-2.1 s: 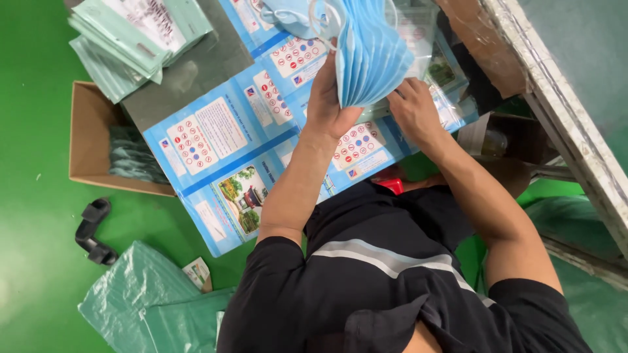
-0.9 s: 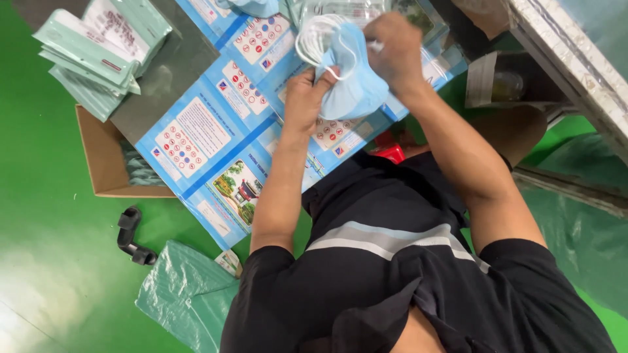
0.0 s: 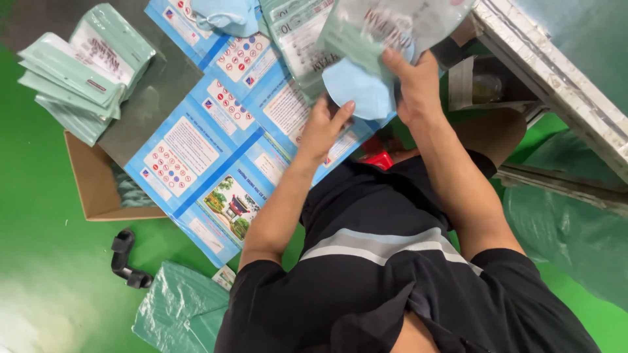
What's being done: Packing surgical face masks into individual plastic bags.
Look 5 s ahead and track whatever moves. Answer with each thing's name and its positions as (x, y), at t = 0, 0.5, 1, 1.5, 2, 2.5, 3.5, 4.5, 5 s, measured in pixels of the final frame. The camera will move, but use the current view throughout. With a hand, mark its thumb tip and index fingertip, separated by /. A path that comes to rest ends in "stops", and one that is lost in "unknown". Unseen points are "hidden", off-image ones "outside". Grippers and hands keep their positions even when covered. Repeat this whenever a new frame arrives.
stack of blue face masks: (365, 80) (392, 52) (406, 138) (394, 143) (398, 141) (408, 148) hidden hidden hidden
clear and green plastic mask bag: (392, 29) (381, 57) (404, 125) (396, 136) (401, 134) (411, 140) hidden hidden hidden
stack of blue face masks: (224, 15) (224, 15) (224, 15) (224, 15) (224, 15) (224, 15) hidden hidden (240, 17)
left hand: (345, 99)/(342, 86) (327, 79)/(341, 77) (392, 123)/(390, 97) (381, 131)/(384, 123) (375, 130)/(381, 120) (381, 131)/(384, 125) unknown
right hand: (383, 57)/(386, 41) (360, 110)/(360, 102) (412, 112)/(418, 104) (403, 126)/(404, 120) (418, 122)/(421, 113) (430, 128)/(426, 117) unknown

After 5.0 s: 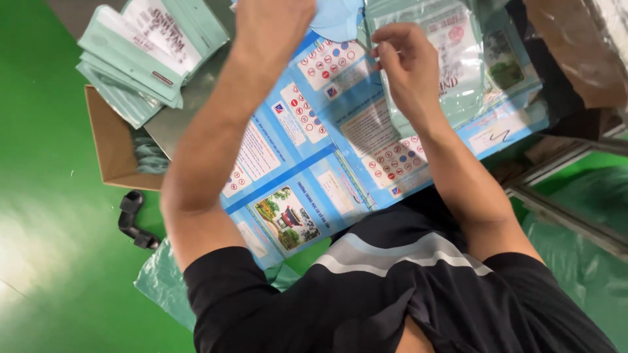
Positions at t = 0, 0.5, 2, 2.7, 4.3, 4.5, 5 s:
stack of blue face masks: (336, 18) hidden (312, 79) (300, 108) (306, 15) (292, 52) (284, 129)
right hand: (384, 47)/(381, 36) (359, 58)/(355, 51) (377, 3)/(375, 3) (317, 55)/(314, 44) outside outside/(319, 2) (313, 113)/(291, 56)

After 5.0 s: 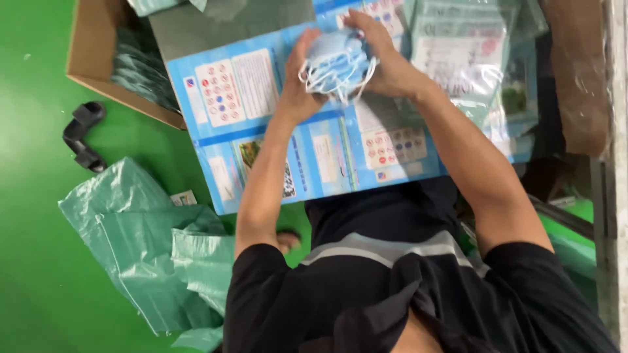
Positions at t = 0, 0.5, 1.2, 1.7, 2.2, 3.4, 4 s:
stack of blue face masks: (337, 63) (321, 48) (342, 66) (329, 59) (325, 76) (445, 86) (467, 97)
left hand: (340, 83)/(308, 32) (326, 73)/(296, 39) (336, 81)/(325, 56) (334, 78)/(306, 37) (329, 97)/(315, 62) (415, 133)/(420, 111) (414, 123)/(442, 131)
right hand: (345, 81)/(351, 11) (353, 45)/(354, 16) outside (384, 84)/(373, 11) (329, 95)/(335, 41) (465, 97)/(432, 80) (491, 112)/(450, 85)

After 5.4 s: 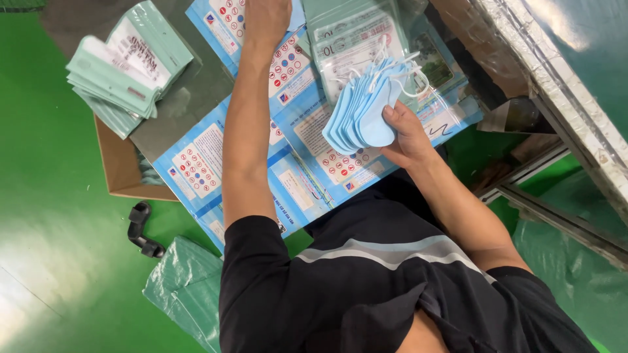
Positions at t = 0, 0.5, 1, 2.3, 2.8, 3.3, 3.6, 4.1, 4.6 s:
stack of blue face masks: (365, 106) (375, 101) (387, 95) (316, 155) (381, 136) (376, 148) (361, 142) (345, 150) (365, 164)
clear and green plastic mask bag: (361, 57) (361, 57) (361, 57) (381, 111) (382, 68) (375, 107) (369, 103) (330, 109) (366, 110)
right hand: (388, 108)/(369, 95) (399, 104)/(376, 92) (400, 98)/(392, 82) (387, 135)/(387, 118) (398, 120)/(398, 113) (398, 109)/(404, 113) (388, 162)/(393, 163) (356, 231)/(367, 221) (419, 172)/(402, 146)

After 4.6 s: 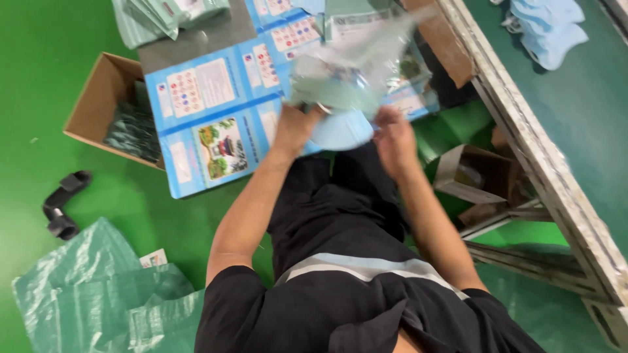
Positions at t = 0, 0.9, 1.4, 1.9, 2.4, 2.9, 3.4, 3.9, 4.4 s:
stack of blue face masks: (341, 116) (362, 109) (381, 80) (380, 111) (376, 99) (372, 100) (380, 117) (470, 149) hidden
clear and green plastic mask bag: (351, 71) (381, 87) (379, 75) (381, 105) (376, 96) (375, 93) (382, 109) (481, 142) hidden
left hand: (327, 105)/(323, 95) (343, 125)/(344, 128) (338, 94)/(346, 91) (368, 113)/(370, 90) (360, 95)/(362, 86) (357, 91)/(362, 79) (359, 95)/(363, 87) (399, 66)/(401, 45) unknown
right hand: (382, 128)/(372, 115) (367, 105)/(373, 93) (351, 121)/(351, 116) (393, 104)/(399, 95) (382, 94)/(382, 86) (376, 94)/(379, 85) (405, 102)/(406, 97) (536, 144)/(534, 144) outside

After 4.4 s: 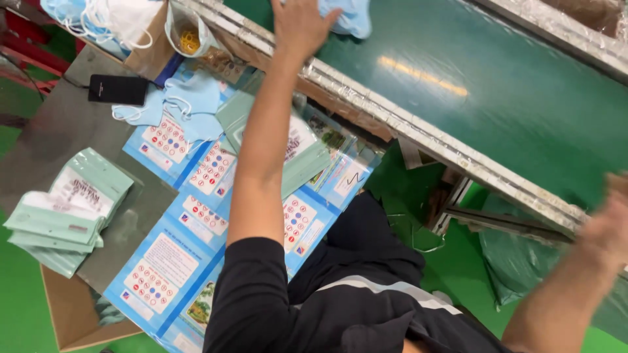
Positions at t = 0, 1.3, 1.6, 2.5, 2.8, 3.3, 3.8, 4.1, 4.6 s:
stack of blue face masks: hidden (425, 84) (428, 82) (461, 89) (382, 125) (261, 192) (247, 221) (222, 224) (202, 228)
right hand: (606, 170)/(613, 162) (410, 127)/(449, 55) (411, 120)/(441, 69) (430, 106)/(437, 90) (353, 174)/(354, 139) (277, 213)/(275, 198) (282, 235)/(273, 204) (252, 244)/(246, 200) (247, 236)/(233, 211)

